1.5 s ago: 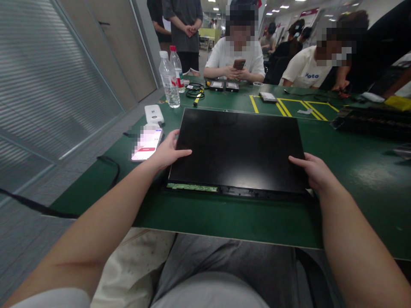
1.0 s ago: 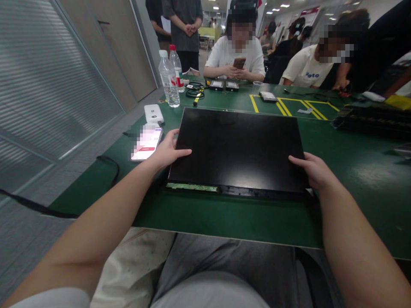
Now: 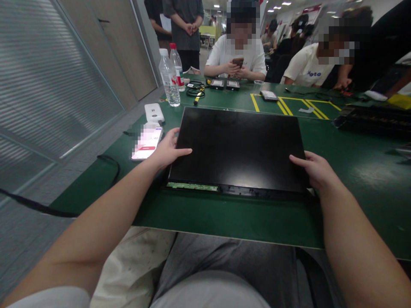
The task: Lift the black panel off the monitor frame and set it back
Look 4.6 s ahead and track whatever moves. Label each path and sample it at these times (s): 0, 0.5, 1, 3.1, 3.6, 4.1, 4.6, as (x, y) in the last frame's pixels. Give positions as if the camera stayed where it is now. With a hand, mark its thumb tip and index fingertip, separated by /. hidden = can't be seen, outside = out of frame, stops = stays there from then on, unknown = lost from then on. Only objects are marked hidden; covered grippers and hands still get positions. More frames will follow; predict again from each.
flat black display panel: (240, 147) (240, 147) (240, 148) (235, 152) (234, 148) (231, 151) (231, 151)
black monitor frame with green circuit strip: (240, 149) (240, 149) (240, 149) (233, 155) stops
left hand: (193, 152)/(185, 130) (193, 152)/(185, 130) (193, 152)/(185, 131) (191, 153)/(184, 136) (191, 146)/(185, 128) (184, 139)/(183, 133) (187, 142)/(184, 135)
right hand: (287, 159)/(290, 154) (287, 159)/(289, 154) (287, 159)/(289, 154) (297, 156)/(301, 145) (296, 156)/(299, 146) (290, 157)/(292, 148) (292, 156)/(294, 148)

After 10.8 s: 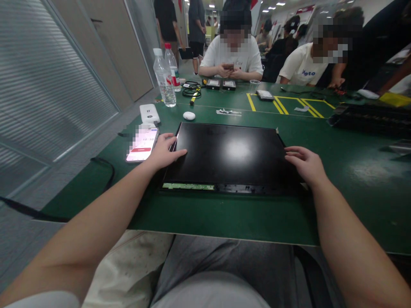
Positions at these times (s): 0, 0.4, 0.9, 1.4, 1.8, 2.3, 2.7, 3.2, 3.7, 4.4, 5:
flat black display panel: (230, 153) (230, 153) (230, 153) (230, 154) (230, 154) (228, 155) (228, 153) (229, 144) (229, 144) (230, 145) (231, 149)
black monitor frame with green circuit strip: (230, 155) (230, 155) (230, 155) (230, 155) (230, 155) (230, 155) (229, 155) (230, 146) (230, 146) (230, 147) (231, 151)
left hand: (186, 151)/(180, 142) (186, 151)/(179, 141) (187, 151)/(181, 141) (187, 152)/(180, 141) (188, 154)/(183, 140) (179, 149)/(174, 146) (177, 146)/(180, 143) (182, 144)/(179, 130) (182, 145)/(178, 130) (182, 145)/(179, 131) (179, 145)/(179, 134)

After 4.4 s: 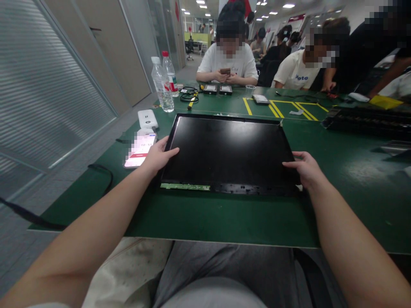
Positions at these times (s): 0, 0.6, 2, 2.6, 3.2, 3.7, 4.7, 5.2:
flat black display panel: (227, 149) (229, 153) (226, 154) (226, 152) (228, 148) (235, 143) (295, 143) (328, 143)
left hand: (181, 150)/(177, 136) (177, 149)/(177, 139) (179, 144)/(177, 137) (179, 144)/(180, 134) (175, 141)/(177, 126) (169, 138)/(176, 126) (186, 156)/(188, 154) (188, 158)/(189, 155)
right hand: (281, 164)/(291, 154) (288, 160)/(289, 157) (285, 162)/(284, 161) (284, 163)/(282, 161) (285, 156)/(282, 157) (311, 144)/(296, 145) unknown

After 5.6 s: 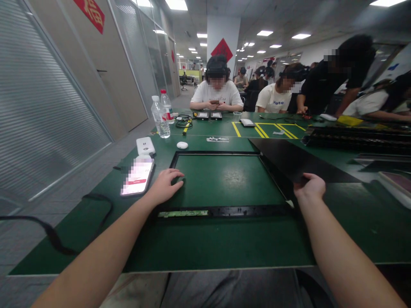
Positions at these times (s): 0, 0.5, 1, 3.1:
flat black display panel: (300, 160) (295, 160) hidden (212, 168)
left hand: (185, 182)/(185, 178) (184, 182)/(185, 179) (184, 182)/(184, 179) (159, 163)/(160, 154)

